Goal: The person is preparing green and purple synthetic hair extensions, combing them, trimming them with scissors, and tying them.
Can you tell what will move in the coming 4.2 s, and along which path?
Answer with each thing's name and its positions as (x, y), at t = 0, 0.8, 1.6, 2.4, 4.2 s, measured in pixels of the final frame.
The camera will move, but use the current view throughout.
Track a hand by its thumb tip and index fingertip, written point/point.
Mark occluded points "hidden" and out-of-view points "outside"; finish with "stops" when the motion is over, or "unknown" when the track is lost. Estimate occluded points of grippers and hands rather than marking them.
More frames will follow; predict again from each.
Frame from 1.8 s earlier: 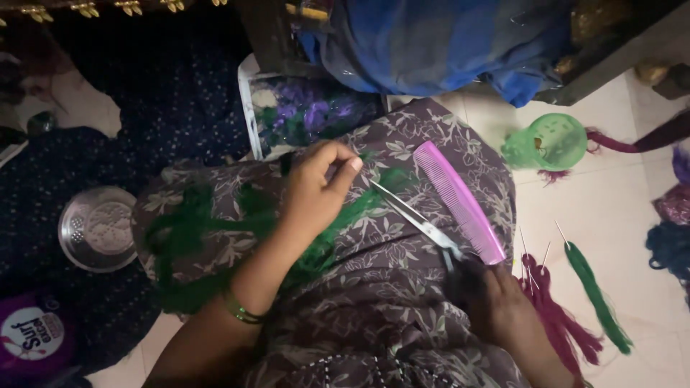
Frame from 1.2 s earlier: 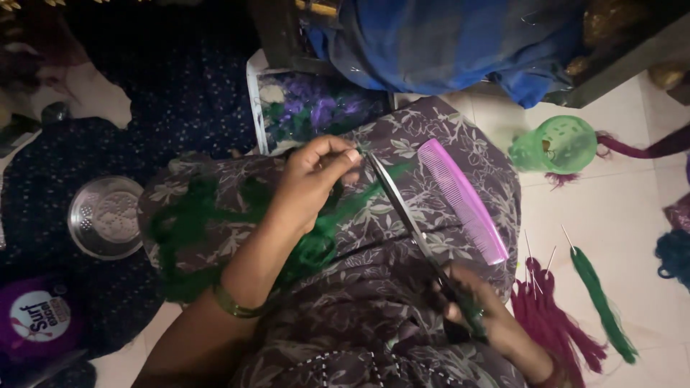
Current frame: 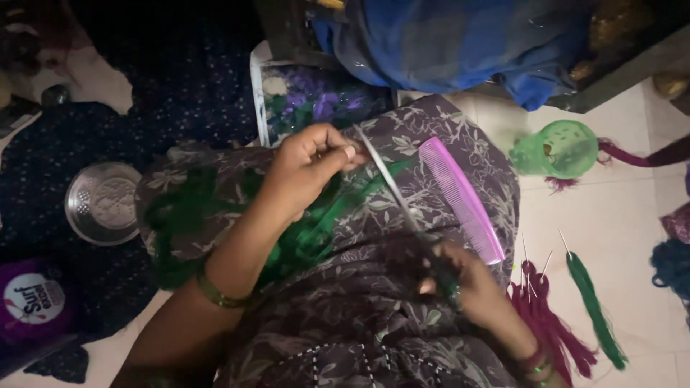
black-handled steel scissors: (412, 221) (437, 214) stops
green fibre bundle: (345, 164) (344, 154) (338, 159) (329, 144) (342, 148)
small green plastic container: (561, 150) (553, 143) (547, 155) (550, 165) (550, 165)
left hand: (351, 150)/(350, 153) (348, 147)/(350, 146) (337, 149)/(339, 147) (337, 133)/(337, 133) (350, 144)/(350, 141)
right hand: (420, 288)/(429, 269) (541, 147)/(537, 145) (544, 164)/(544, 148) (609, 143)/(593, 138) outside

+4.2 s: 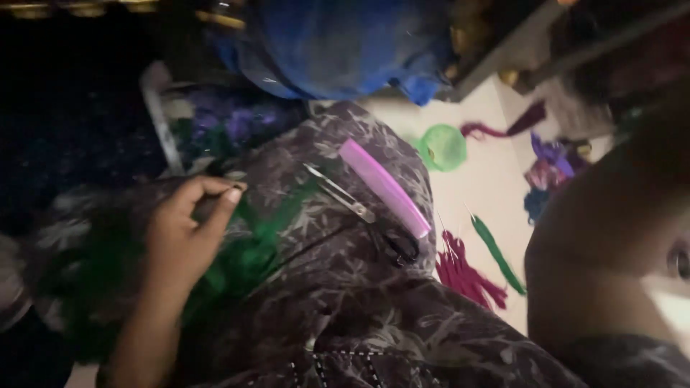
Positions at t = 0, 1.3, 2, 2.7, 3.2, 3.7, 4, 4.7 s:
green fibre bundle: (229, 196) (268, 194) (271, 206) (265, 206) (250, 207) (247, 206) (247, 206) (263, 208)
long metal needle: hidden hidden (367, 170) (337, 245) (309, 215) (295, 213) (294, 211) (290, 215)
left hand: (235, 190)/(236, 186) (291, 188)/(286, 182) (297, 203)/(298, 194) (290, 203)/(296, 196) (278, 205)/(280, 200) (275, 202)/(278, 197) (275, 202)/(276, 198) (278, 209)/(281, 204)
right hand: (675, 37)/(666, 32) (445, 141)/(440, 140) (383, 164)/(380, 160) (315, 215)/(315, 205) (310, 235)/(307, 227) (305, 227)/(305, 220) (305, 225)/(304, 220) (299, 226)/(300, 212)

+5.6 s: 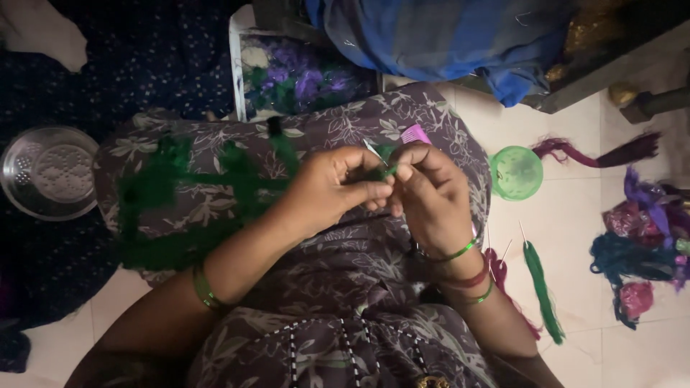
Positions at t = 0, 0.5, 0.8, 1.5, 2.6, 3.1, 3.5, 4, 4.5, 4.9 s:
green fibre bundle: (377, 175) (387, 168) (378, 170) (422, 149) (656, 236) (585, 293) stops
green fibre bundle: (285, 151) (285, 151) (285, 151) (285, 151) (285, 151) (285, 151) (285, 151) (291, 154) (307, 166) (351, 140)
long metal needle: (392, 176) (431, 151) (452, 136) (500, 105) hidden hidden hidden hidden hidden hidden
left hand: (386, 188)/(388, 180) (385, 183)/(386, 169) (376, 181)/(380, 174) (361, 182)/(358, 190) (364, 175)/(353, 183) (301, 135)/(294, 132) (155, 122)/(155, 124) (192, 139)/(188, 134) (285, 145)/(298, 142) (310, 157)/(308, 151)
right hand: (405, 170)/(401, 166) (410, 163)/(402, 171) (388, 181)/(392, 156) (503, 112)/(499, 111) outside (566, 261)/(567, 263) (549, 159)/(552, 146) (302, 159)/(283, 161) (323, 151)/(303, 151) (409, 141)/(401, 136)

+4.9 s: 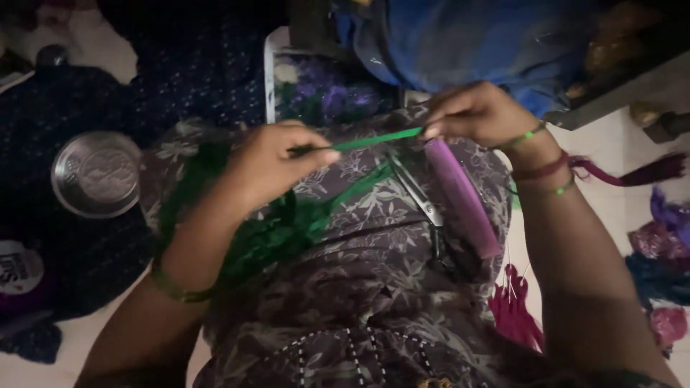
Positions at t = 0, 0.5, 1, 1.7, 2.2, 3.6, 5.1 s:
black-handled steel scissors: (431, 213) (431, 213) (431, 213) (431, 213) (431, 213) (462, 245) (433, 211)
green fibre bundle: (375, 140) (467, 168) (514, 163) (291, 158) (424, 176) (379, 132) (387, 146)
left hand: (335, 155)/(333, 151) (398, 175)/(393, 162) (434, 152)/(430, 172) (114, 165)/(96, 173) (421, 184)/(432, 149) (382, 126)/(376, 123) (390, 143)/(391, 135)
right hand: (432, 141)/(424, 137) (541, 176)/(539, 178) (605, 165)/(600, 159) (445, 161)/(446, 163) (420, 175)/(420, 168) (476, 307)/(474, 284) (497, 209)/(496, 202)

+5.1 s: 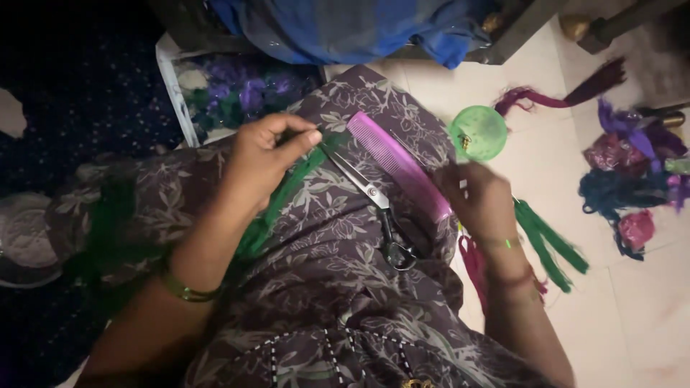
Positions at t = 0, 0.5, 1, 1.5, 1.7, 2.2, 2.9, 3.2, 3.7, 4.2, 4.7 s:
green fibre bundle: (302, 145) (312, 147) (305, 152) (309, 154) (316, 158) (311, 159) (331, 159) (336, 167) (327, 174) (335, 167) (338, 176)
long metal needle: (410, 152) (395, 156) (379, 161) (361, 166) (346, 170) (340, 171) (338, 170) (339, 182) (344, 179) hidden hidden
left hand: (315, 138)/(314, 129) (322, 147)/(323, 145) (328, 155)/(329, 149) (330, 155)/(332, 152) (333, 160)/(335, 152) (328, 160)/(327, 159) (335, 162)/(335, 163) (336, 172)/(336, 170) (343, 188)/(345, 177) (338, 180)/(340, 172) (344, 189)/(344, 179)
right hand: (444, 179)/(442, 171) (398, 137)/(395, 136) (398, 144)/(397, 142) (361, 173)/(361, 153) (346, 177)/(347, 166) (343, 180)/(353, 172) (341, 180)/(346, 174) (348, 177)/(354, 158) (349, 178)/(350, 168) (369, 163)/(350, 147) (357, 169)/(354, 164)

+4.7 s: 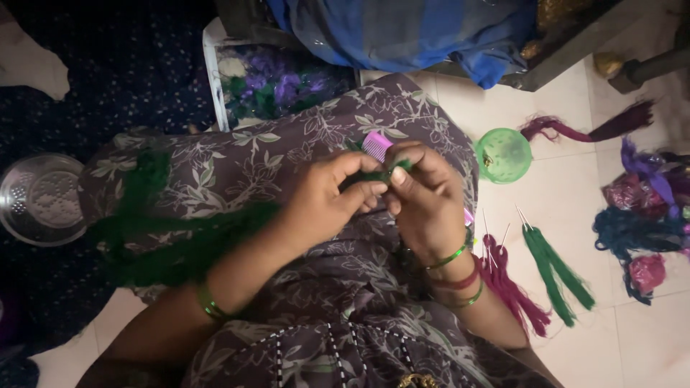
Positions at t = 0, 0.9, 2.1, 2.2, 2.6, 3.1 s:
green fibre bundle: (377, 175) (375, 186) (381, 183) (384, 183) (386, 186) (377, 194)
left hand: (380, 189)/(381, 179) (370, 192)/(378, 175) (377, 197)/(384, 188) (376, 198)/(383, 190) (376, 202)/(381, 194) (375, 206)/(379, 200)
right hand: (398, 170)/(396, 165) (406, 180)/(406, 174) (400, 189)/(394, 169) (395, 196)/(392, 170) (417, 177)/(419, 173) (398, 178)/(402, 169)

